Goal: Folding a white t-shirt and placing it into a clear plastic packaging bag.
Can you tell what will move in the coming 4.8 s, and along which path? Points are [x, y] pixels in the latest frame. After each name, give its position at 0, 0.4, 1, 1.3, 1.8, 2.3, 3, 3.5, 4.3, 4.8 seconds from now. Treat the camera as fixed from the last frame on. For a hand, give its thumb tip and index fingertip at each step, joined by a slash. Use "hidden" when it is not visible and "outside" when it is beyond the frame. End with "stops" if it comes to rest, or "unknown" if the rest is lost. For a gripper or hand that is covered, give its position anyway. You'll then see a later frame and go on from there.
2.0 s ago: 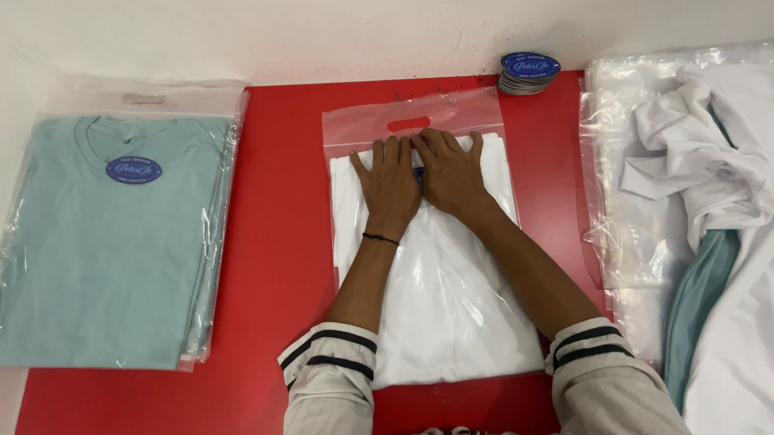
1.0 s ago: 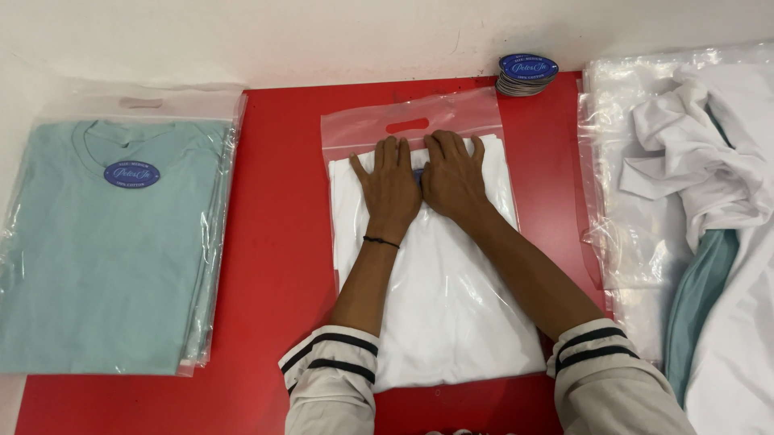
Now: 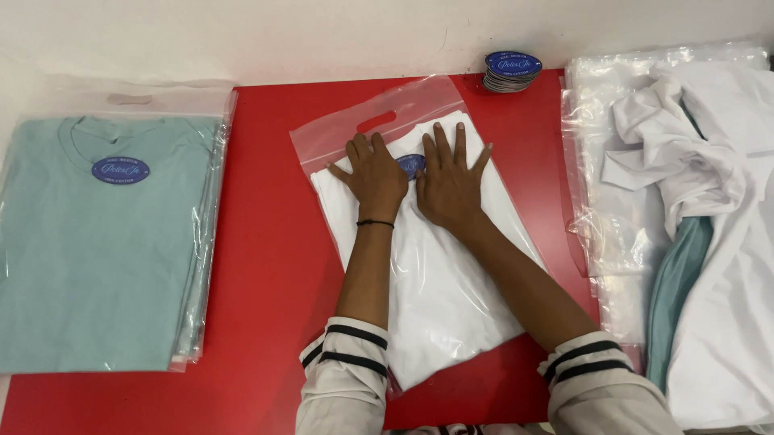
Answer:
left hand: [386, 169]/[375, 139] [387, 153]/[361, 136] [397, 159]/[366, 137] stops
right hand: [421, 172]/[426, 137] [424, 171]/[428, 136] [425, 170]/[433, 136] [429, 148]/[424, 127] [430, 149]/[423, 127] [430, 151]/[423, 129] [434, 149]/[446, 121] [433, 149]/[442, 121] [433, 150]/[440, 125] [434, 148]/[446, 121]

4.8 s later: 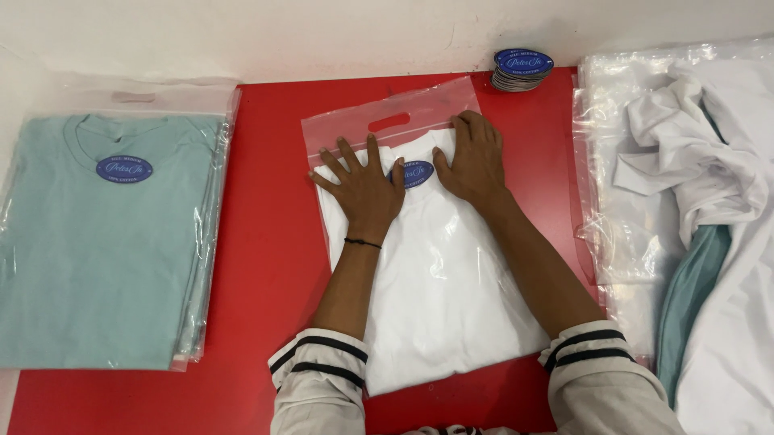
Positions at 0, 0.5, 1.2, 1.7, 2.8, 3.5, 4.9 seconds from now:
white t-shirt in clear plastic bag: [426, 236] [425, 237] [425, 235] [426, 235] [422, 237] [421, 237] [377, 225]
left hand: [400, 161]/[368, 139] [399, 161]/[368, 139] [400, 162]/[368, 139] [399, 161]/[369, 138] [390, 155]/[344, 148] [391, 161]/[333, 151] [305, 226]/[282, 195]
right hand: [439, 148]/[452, 121] [437, 150]/[448, 120] [439, 149]/[428, 127] [439, 149]/[420, 129] [438, 146]/[448, 123] [437, 148]/[456, 124] [455, 207]/[466, 190]

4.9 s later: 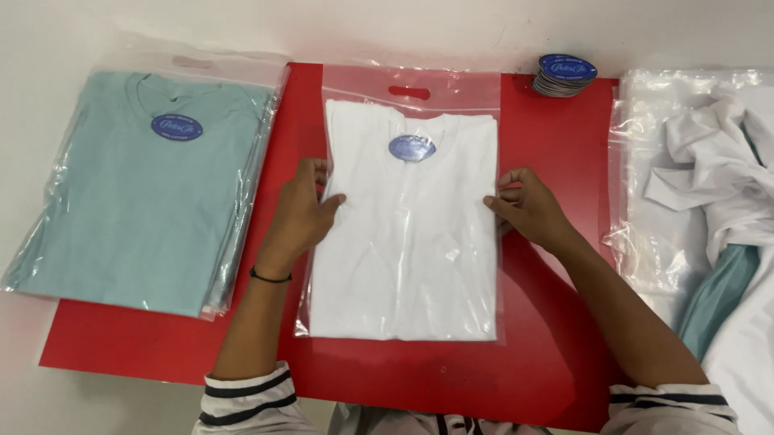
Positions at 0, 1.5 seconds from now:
white t-shirt in clear plastic bag: [408, 208] [152, 176]
left hand: [342, 199]/[324, 167] [136, 164]/[87, 155]
right hand: [484, 200]/[496, 186] [265, 258]/[244, 200]

